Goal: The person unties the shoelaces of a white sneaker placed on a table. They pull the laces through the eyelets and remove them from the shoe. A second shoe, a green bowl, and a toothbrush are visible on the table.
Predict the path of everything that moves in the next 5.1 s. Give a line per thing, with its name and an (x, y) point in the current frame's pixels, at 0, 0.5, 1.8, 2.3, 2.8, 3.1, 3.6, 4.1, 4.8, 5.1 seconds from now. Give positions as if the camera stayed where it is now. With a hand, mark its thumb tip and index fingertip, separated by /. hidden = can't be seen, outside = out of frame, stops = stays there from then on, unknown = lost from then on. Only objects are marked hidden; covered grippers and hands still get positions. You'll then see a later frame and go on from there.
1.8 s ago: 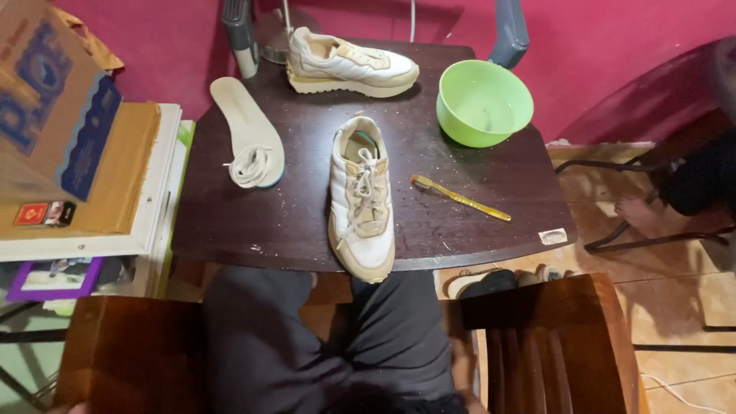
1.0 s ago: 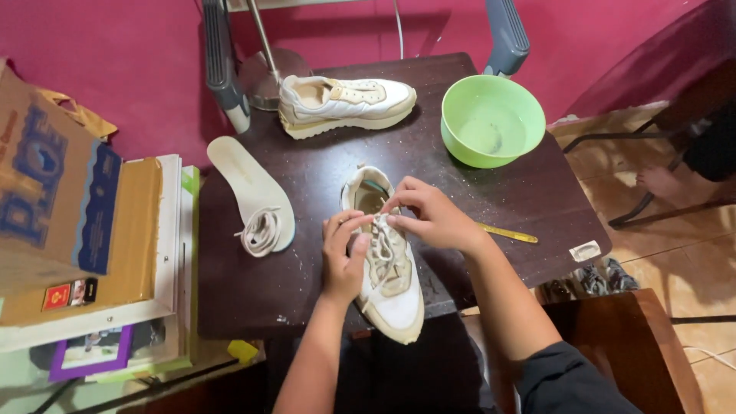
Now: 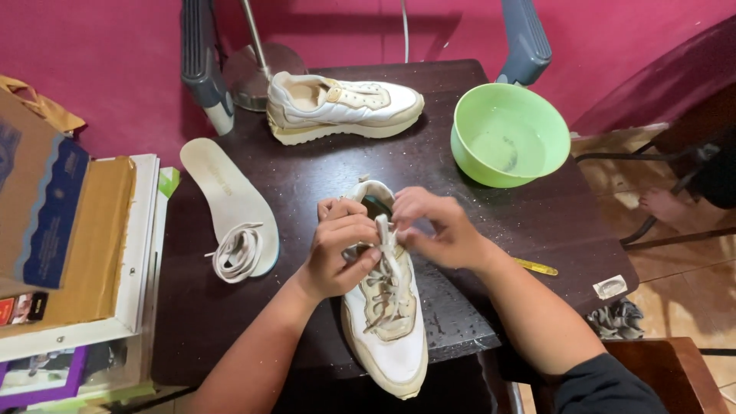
white shoelace: (385, 262) (395, 249) (396, 255) (398, 260) (403, 263) (406, 266) (402, 256) (379, 254) (396, 262) (388, 257)
left hand: (381, 250)/(375, 251) (373, 243)/(372, 244) (378, 247)/(371, 246) (377, 253)/(373, 253) (377, 253)/(376, 250) (376, 256)/(375, 252) (361, 232)/(354, 231) (191, 193)/(141, 174) (374, 264)/(376, 252) (358, 263)/(358, 256)
right hand: (400, 235)/(400, 230) (429, 181)/(431, 173) (381, 255)/(388, 251) (381, 263)/(382, 235) (409, 299)/(400, 293) (391, 260)/(385, 250) (414, 274)/(427, 275) (413, 270)/(430, 273) (446, 202)/(452, 191) (417, 205)/(440, 170)

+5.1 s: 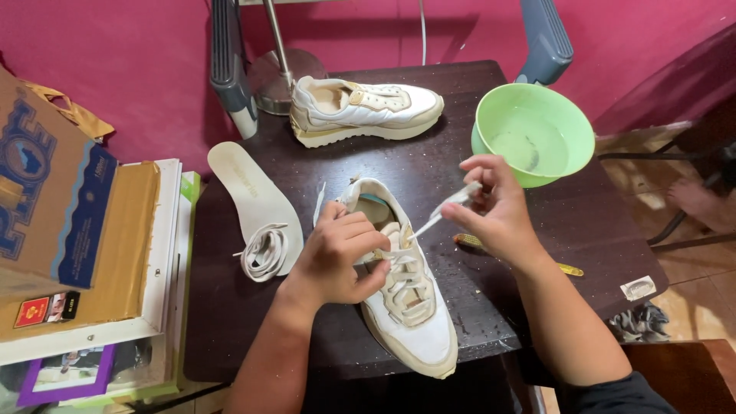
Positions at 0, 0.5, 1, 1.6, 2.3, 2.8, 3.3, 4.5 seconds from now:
white shoelace: (406, 259) (398, 264) (396, 263) (386, 261) (400, 261) (400, 257) (399, 258) (397, 266)
left hand: (385, 262)/(385, 255) (375, 263)/(385, 240) (376, 255)/(384, 241) (317, 190)/(310, 190) (379, 248)/(391, 247) (392, 248)/(398, 235) (378, 245)/(388, 248) (388, 250)/(388, 248)
right hand: (443, 204)/(466, 170) (422, 228)/(418, 216) (406, 248)/(403, 250) (408, 246)/(409, 249) (420, 235)/(422, 242) (410, 246)/(410, 245) (430, 241)/(431, 242) (407, 256)/(407, 239)

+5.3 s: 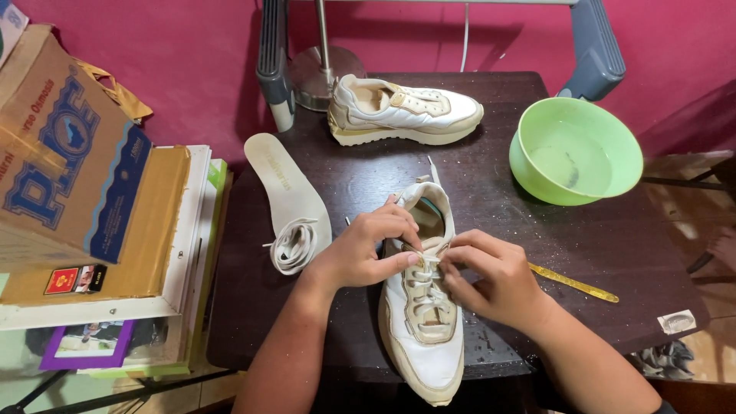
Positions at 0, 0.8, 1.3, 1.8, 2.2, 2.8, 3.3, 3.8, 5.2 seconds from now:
left hand: (421, 255)/(417, 253) (419, 253)/(415, 251) (419, 255)/(416, 250) (419, 254)/(414, 251) (416, 253)/(412, 249) (419, 255)/(414, 249) (417, 253)/(414, 247) (419, 254)/(418, 247) (425, 271)/(419, 256)
right hand: (442, 266)/(442, 264) (441, 253)/(436, 253) (468, 242)/(468, 245) (441, 250)/(439, 249) (466, 250)/(468, 248) (441, 259)/(441, 258) (465, 243)/(462, 251) (442, 259)/(446, 259) (467, 228)/(459, 207)

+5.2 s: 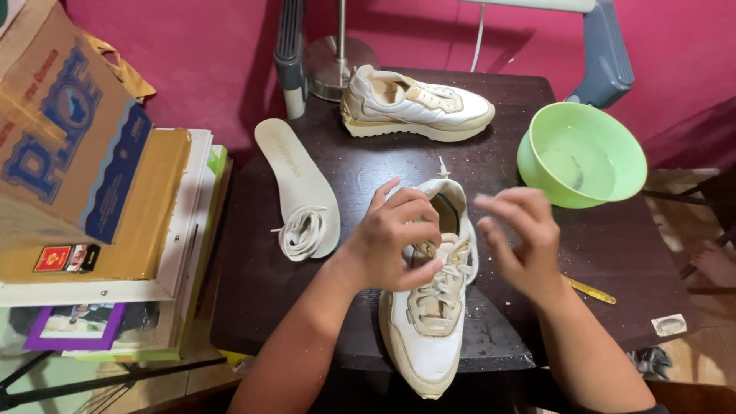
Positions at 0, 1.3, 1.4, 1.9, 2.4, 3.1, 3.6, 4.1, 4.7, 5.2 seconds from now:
white and beige sneaker: (427, 287) (449, 280) (448, 280) (445, 279) (442, 278) (444, 277) stops
left hand: (439, 262)/(433, 248) (455, 255)/(453, 247) (452, 254)/(452, 245) (439, 241)/(434, 244) (459, 251)/(456, 236) (429, 219)/(423, 230) (455, 244)/(457, 240) (429, 225)/(418, 229) (444, 243)/(439, 243) (435, 229)/(434, 220)
right hand: (482, 223)/(476, 202) (474, 234)/(460, 241) stops

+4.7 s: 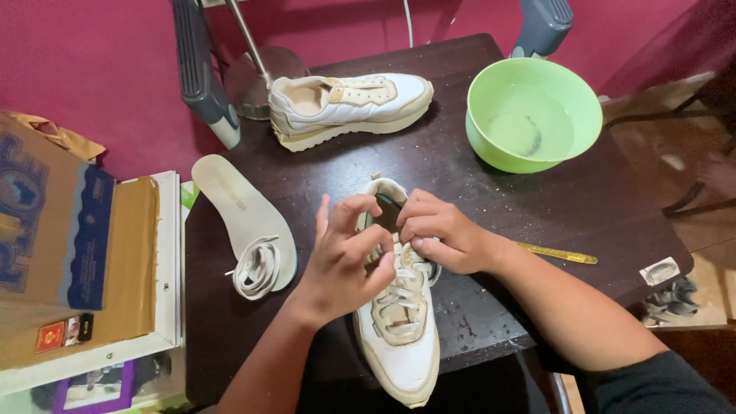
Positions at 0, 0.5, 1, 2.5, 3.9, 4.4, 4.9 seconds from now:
left hand: (388, 253)/(382, 256) (374, 242)/(371, 233) (362, 233)/(358, 245) (367, 265)/(369, 266) (366, 274)/(368, 264) (371, 280)/(371, 266) (360, 276)/(364, 265)
right hand: (413, 238)/(403, 248) (417, 237)/(406, 249) (415, 238)/(408, 249) (402, 271)/(399, 270) (409, 275)/(411, 278) (387, 281)/(383, 271) (448, 249)/(445, 266)

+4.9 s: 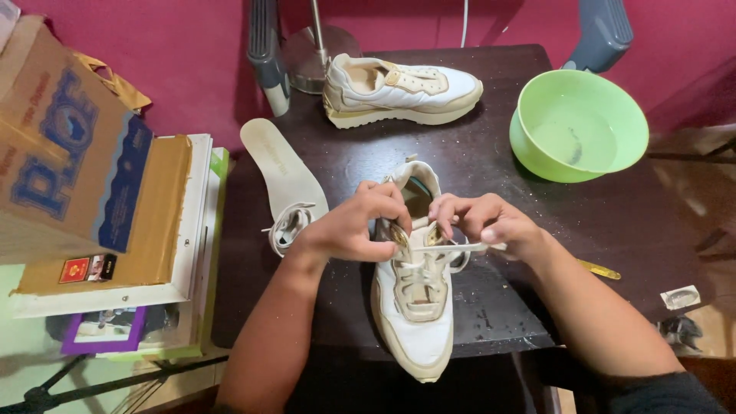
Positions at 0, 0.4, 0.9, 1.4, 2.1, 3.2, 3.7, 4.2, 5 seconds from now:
left hand: (396, 248)/(401, 239) (403, 251)/(409, 242) (402, 260)/(405, 243) (407, 259)/(409, 243) (409, 261)/(408, 242) (423, 247)/(415, 251) (404, 225)/(401, 225) (428, 242)/(427, 238) (426, 232)/(421, 231)
right hand: (488, 232)/(480, 250) (422, 256)/(420, 242) (458, 250)/(462, 259) (422, 251)/(432, 240) (462, 240)/(462, 230) (447, 235)/(441, 230) (454, 239)/(443, 242) stops

